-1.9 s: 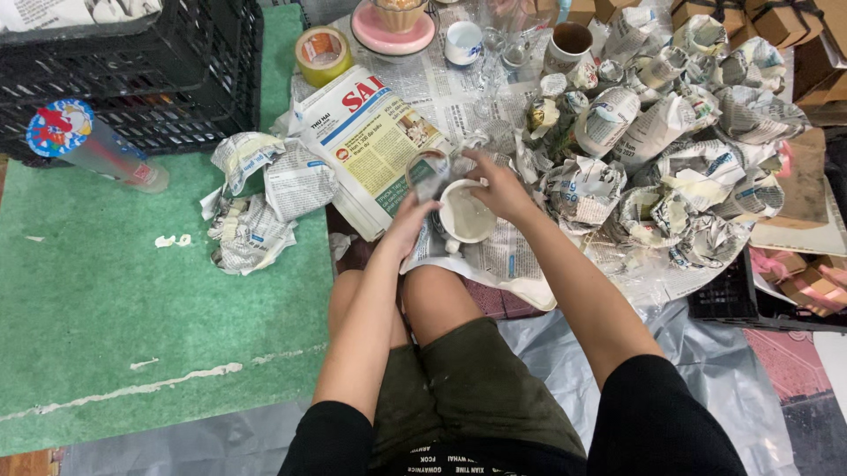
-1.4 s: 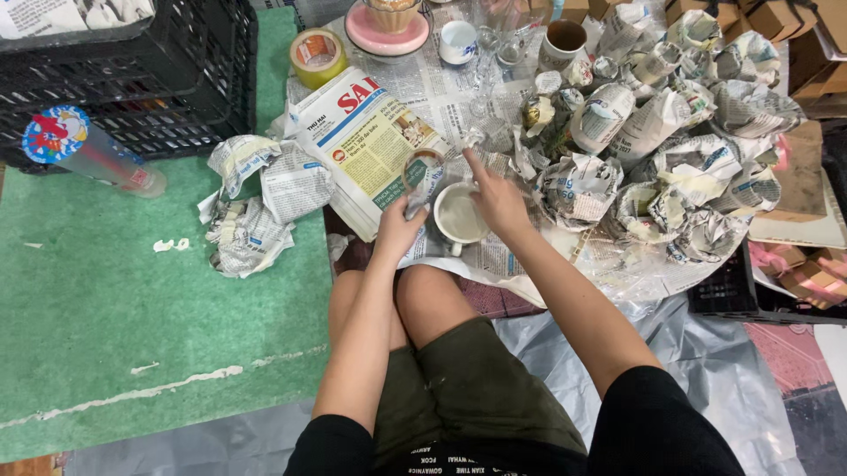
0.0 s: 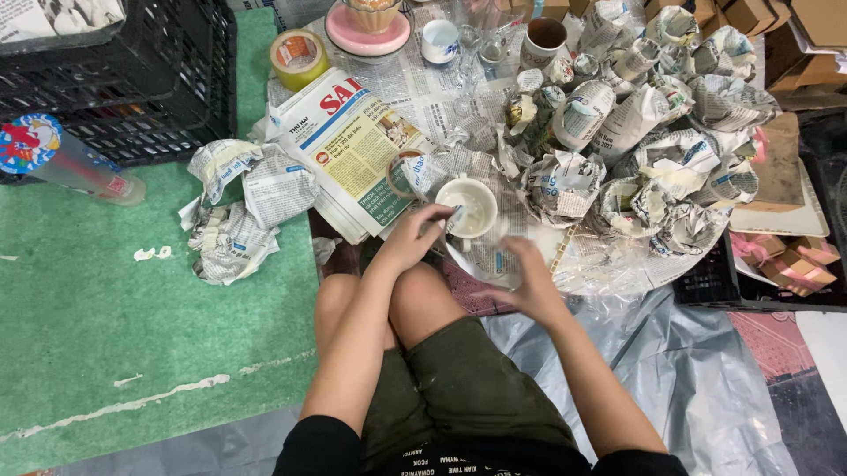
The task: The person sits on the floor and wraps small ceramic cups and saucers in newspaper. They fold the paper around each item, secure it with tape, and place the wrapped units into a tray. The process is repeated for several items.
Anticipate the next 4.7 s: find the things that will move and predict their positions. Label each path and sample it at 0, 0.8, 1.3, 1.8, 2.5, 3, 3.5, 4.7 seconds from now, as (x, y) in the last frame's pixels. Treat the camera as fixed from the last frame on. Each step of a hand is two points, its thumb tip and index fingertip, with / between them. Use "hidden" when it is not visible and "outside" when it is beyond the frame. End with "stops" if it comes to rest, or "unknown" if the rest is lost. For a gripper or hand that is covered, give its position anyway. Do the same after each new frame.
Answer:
crumpled newspaper wrapping sheet: (484, 241) (482, 233) (490, 234) (488, 227) (478, 215) (479, 209) (489, 199) (471, 197)
left hand: (442, 224)/(452, 212) (455, 224)/(458, 216) (462, 221)/(461, 212) (466, 253)/(460, 221) (470, 234)/(462, 225) (468, 244)/(462, 229) (453, 251)/(451, 234) (456, 248)/(457, 210)
right hand: (485, 290)/(504, 238) (480, 257)/(498, 224) (493, 263)/(517, 235) (509, 235)/(519, 204) (484, 235)/(497, 194) (484, 245)/(485, 201) (504, 233)/(544, 224) (473, 225)/(496, 201)

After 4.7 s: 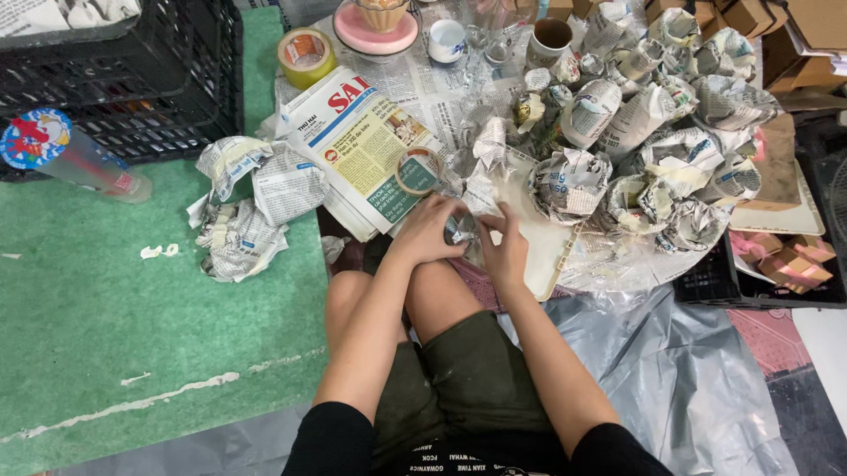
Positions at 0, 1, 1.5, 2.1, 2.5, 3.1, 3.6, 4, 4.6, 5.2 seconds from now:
left hand: (462, 247)/(463, 209) (457, 251)/(461, 230) (449, 252)/(455, 234) (455, 248)/(452, 217) (461, 250)/(462, 215) (463, 249)/(467, 212) (464, 245)/(464, 205) (468, 245)/(471, 189) (473, 245)/(478, 208) (474, 241)/(468, 199)
right hand: (478, 224)/(502, 201) (487, 230)/(501, 189) (464, 155)/(491, 106) (469, 205)/(481, 160) (486, 189)/(517, 137) (478, 177)/(495, 132) (485, 200)/(493, 162) (476, 211)/(501, 152) (500, 219)/(515, 183) (487, 212)/(510, 153)

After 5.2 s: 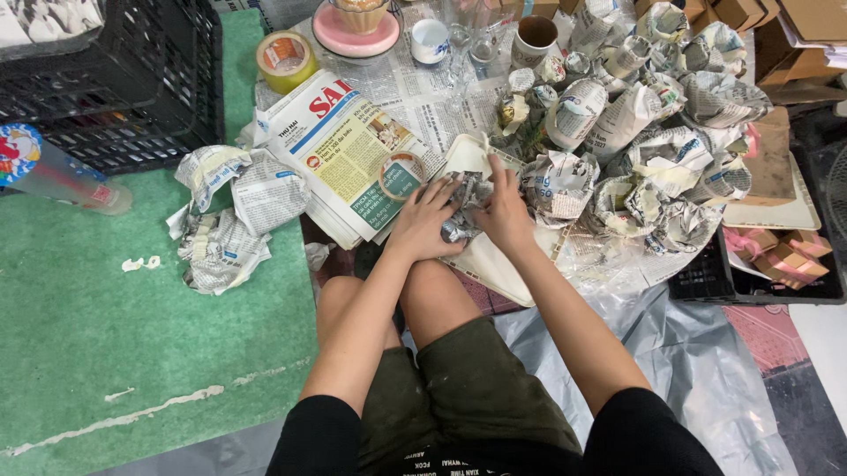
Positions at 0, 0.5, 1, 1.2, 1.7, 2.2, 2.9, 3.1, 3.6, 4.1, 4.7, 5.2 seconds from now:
right hand: (473, 217)/(493, 158) (501, 192)/(501, 182) (497, 181)/(492, 179) (481, 174)/(481, 175) (471, 178)/(492, 160) (474, 182)/(493, 173) (467, 179)/(488, 174) (470, 189)/(489, 178) (469, 193)/(498, 166) (471, 187)/(473, 170) (480, 228)/(474, 222) (477, 231)/(469, 217)

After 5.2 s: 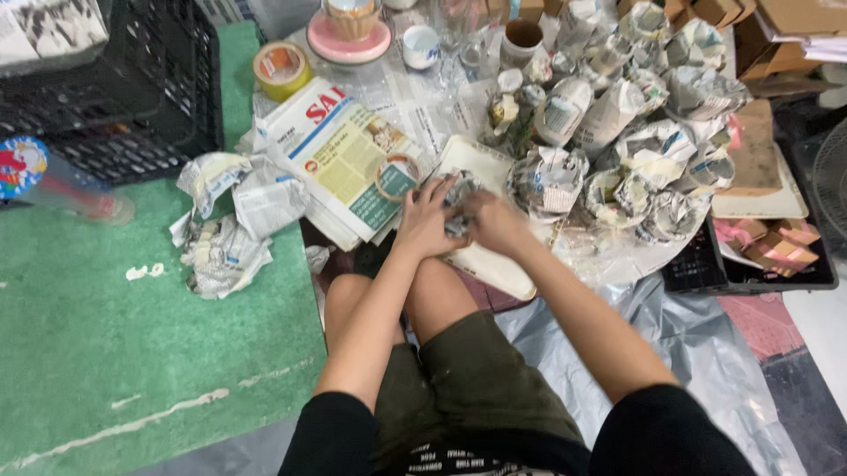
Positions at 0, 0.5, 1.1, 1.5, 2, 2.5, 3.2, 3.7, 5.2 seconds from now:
crumpled newspaper wrapping sheet: (459, 202) (464, 208) (461, 213) (469, 214) (457, 203) (456, 217) (459, 212) (459, 211) (478, 197)
left hand: (466, 243)/(458, 215) (463, 253)/(448, 177) (465, 253)/(447, 182) (466, 254)/(459, 226) (445, 236)/(424, 184) (437, 215)/(421, 197) (446, 211)/(426, 182) (436, 214)/(417, 188) (479, 237)/(465, 157)
right hand: (472, 229)/(464, 216) (465, 221)/(459, 194) (458, 188)/(456, 180) (464, 188)/(454, 179) (476, 193)/(475, 172) (474, 208)/(480, 193) (490, 241)/(495, 229) (562, 231)/(577, 219) (651, 234)/(680, 225)

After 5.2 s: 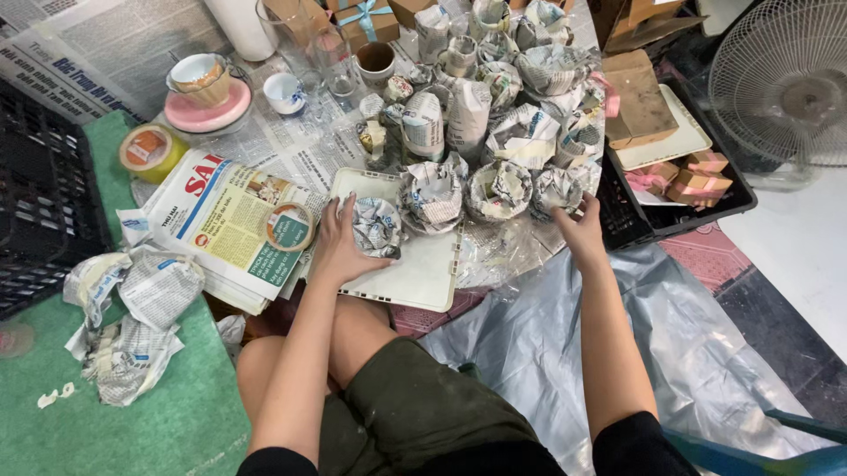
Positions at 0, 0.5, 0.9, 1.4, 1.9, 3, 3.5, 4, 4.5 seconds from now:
crumpled newspaper wrapping sheet: (375, 227) (370, 229) (369, 226) (365, 230) (356, 239) (360, 242) (588, 205) (572, 199) (569, 197)
newspaper-wrapped cup: (561, 193) (553, 190) (562, 189) (488, 202) (366, 225) (362, 224) (587, 187) (571, 182) (568, 180)
left hand: (389, 265)/(348, 193) (351, 214)/(327, 194) (353, 225)/(335, 202) (343, 222)/(334, 205) (348, 223)/(342, 202) (335, 235)/(319, 220) (575, 193)/(547, 166) (557, 182)/(520, 178) (563, 195)/(520, 187)
right hand: (553, 210)/(580, 192) (527, 216)/(578, 176) (537, 209)/(590, 182) (462, 241)/(523, 181) (359, 260)/(389, 206) (388, 256)/(404, 232) (616, 213)/(604, 208) (591, 197)/(579, 199) (592, 195)/(584, 196)

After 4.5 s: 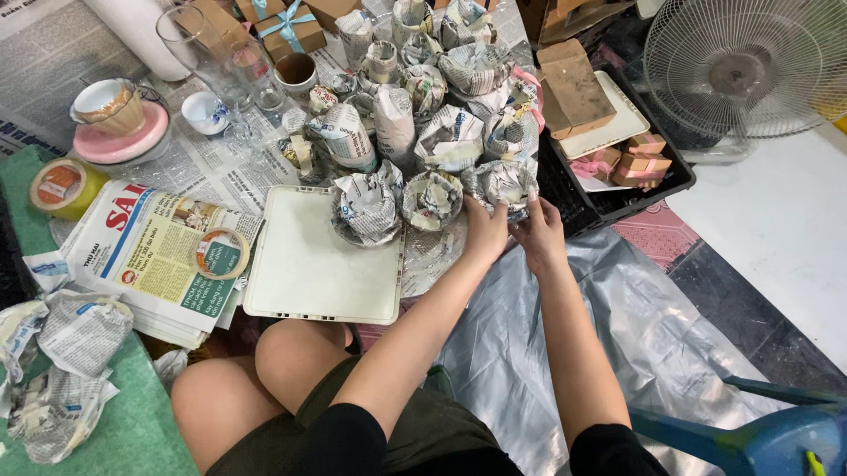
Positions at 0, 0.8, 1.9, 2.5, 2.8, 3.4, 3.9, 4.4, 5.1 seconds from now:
crumpled newspaper wrapping sheet: (507, 202) (494, 202) (495, 205) (490, 204) (499, 207) (494, 215) stops
thin tape roll: (221, 254) (221, 254) (221, 254) (221, 254) (221, 254) (221, 254) (221, 254) (226, 270) (204, 268)
left hand: (505, 199)/(464, 192) (439, 233)/(427, 229) (441, 220)/(427, 221) (441, 224)/(422, 219) (447, 239)/(413, 212) (430, 265)/(414, 232) (298, 288)/(299, 274) (252, 296)/(239, 274) (233, 281)/(230, 276)
right hand: (533, 197)/(527, 197) (477, 204)/(518, 171) (483, 211)/(527, 167) (489, 198)/(520, 160) (509, 182)/(532, 152) (474, 192)/(491, 155) (387, 229)/(385, 223) (364, 231)/(358, 214) (268, 225)/(265, 193)

